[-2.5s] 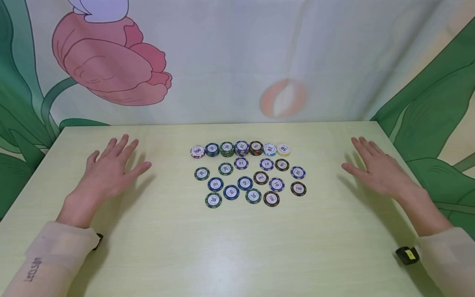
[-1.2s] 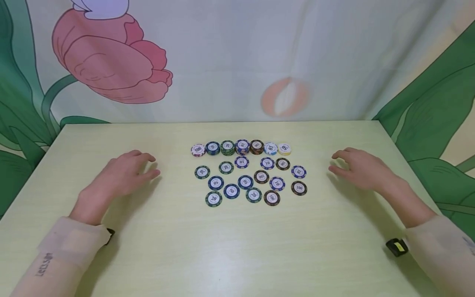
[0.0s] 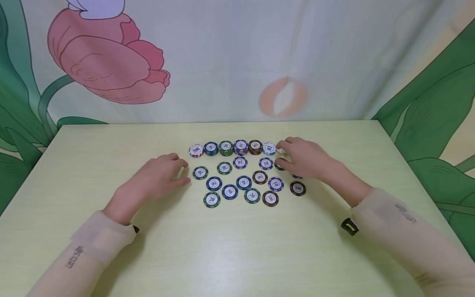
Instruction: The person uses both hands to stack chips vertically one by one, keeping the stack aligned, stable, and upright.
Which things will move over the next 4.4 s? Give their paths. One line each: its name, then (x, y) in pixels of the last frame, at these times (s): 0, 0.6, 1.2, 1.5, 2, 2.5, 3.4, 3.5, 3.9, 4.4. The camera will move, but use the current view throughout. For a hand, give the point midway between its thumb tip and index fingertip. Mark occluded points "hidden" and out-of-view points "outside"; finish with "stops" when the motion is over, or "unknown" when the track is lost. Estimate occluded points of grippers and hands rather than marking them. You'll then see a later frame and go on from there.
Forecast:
green poker chip: (200, 172) (200, 172) (201, 172) (201, 173) (201, 173) (201, 173) (202, 171) (204, 169) (210, 160) (217, 153)
left hand: (189, 171) (198, 170) (201, 172) (200, 172) (200, 172) (199, 172) (201, 170) (203, 168) (208, 160) (215, 154)
right hand: (268, 155) (247, 147) (234, 146) (231, 146) (228, 148) stops

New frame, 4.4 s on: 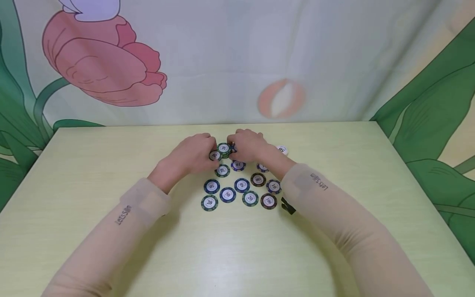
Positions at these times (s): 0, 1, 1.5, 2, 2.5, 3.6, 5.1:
green poker chip: (215, 155) (221, 149) (223, 148) (224, 148) (224, 148) (224, 148) hidden
green poker chip: (223, 171) (223, 171) (223, 171) (223, 171) (223, 171) (223, 169) (223, 149)
left hand: (212, 156) (218, 148) (216, 151) (218, 151) (215, 155) (217, 170) (217, 152)

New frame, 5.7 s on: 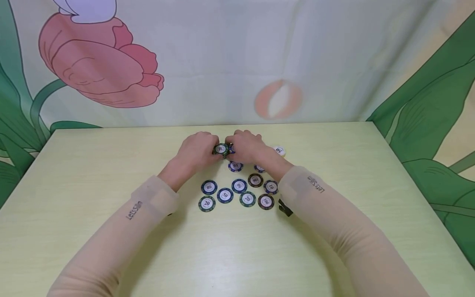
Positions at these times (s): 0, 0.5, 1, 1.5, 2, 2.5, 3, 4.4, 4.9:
green poker chip: (248, 199) (248, 199) (248, 199) (248, 199) (246, 200) (234, 205) (231, 206) (218, 161) (217, 151)
left hand: (215, 153) (216, 152) (218, 161) (234, 186) (237, 197) (229, 202) (227, 201) (215, 161) (214, 153)

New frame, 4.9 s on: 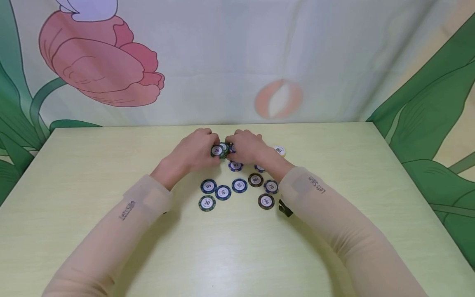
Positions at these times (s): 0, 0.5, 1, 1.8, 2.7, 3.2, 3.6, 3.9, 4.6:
green poker chip: (207, 203) (207, 203) (207, 203) (207, 203) (207, 204) (197, 198) (199, 196) (199, 196) (200, 186)
left hand: (214, 153) (217, 149) (214, 150) (215, 150) (207, 190) (197, 192) (195, 193) (195, 194) (193, 186)

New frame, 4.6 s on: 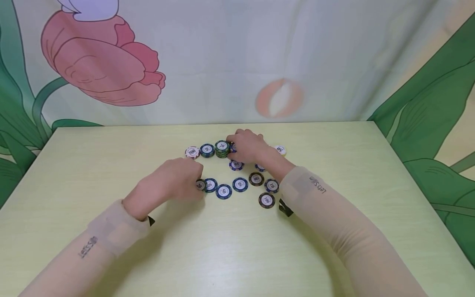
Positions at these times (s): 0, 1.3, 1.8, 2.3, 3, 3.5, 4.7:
green poker chip: (200, 185) (216, 149) (220, 147) stops
blue poker chip: (240, 185) (240, 185) (240, 185) (240, 185) (240, 185) (240, 185) (227, 182)
left hand: (194, 185) (212, 152) (216, 150) (215, 148) (217, 148) (222, 167) (222, 183)

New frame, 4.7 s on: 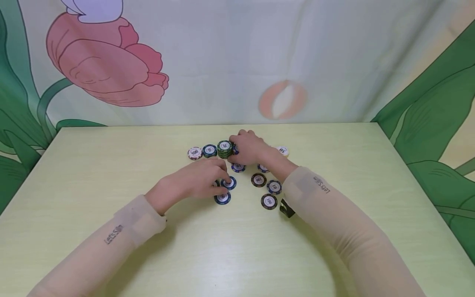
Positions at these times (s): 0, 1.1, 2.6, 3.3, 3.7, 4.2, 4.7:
blue poker chip: (229, 182) (215, 182) (205, 161) (206, 152) (208, 150) stops
left hand: (224, 183) (214, 182) (202, 161) (202, 153) stops
right hand: (225, 150) (217, 152) (213, 152) stops

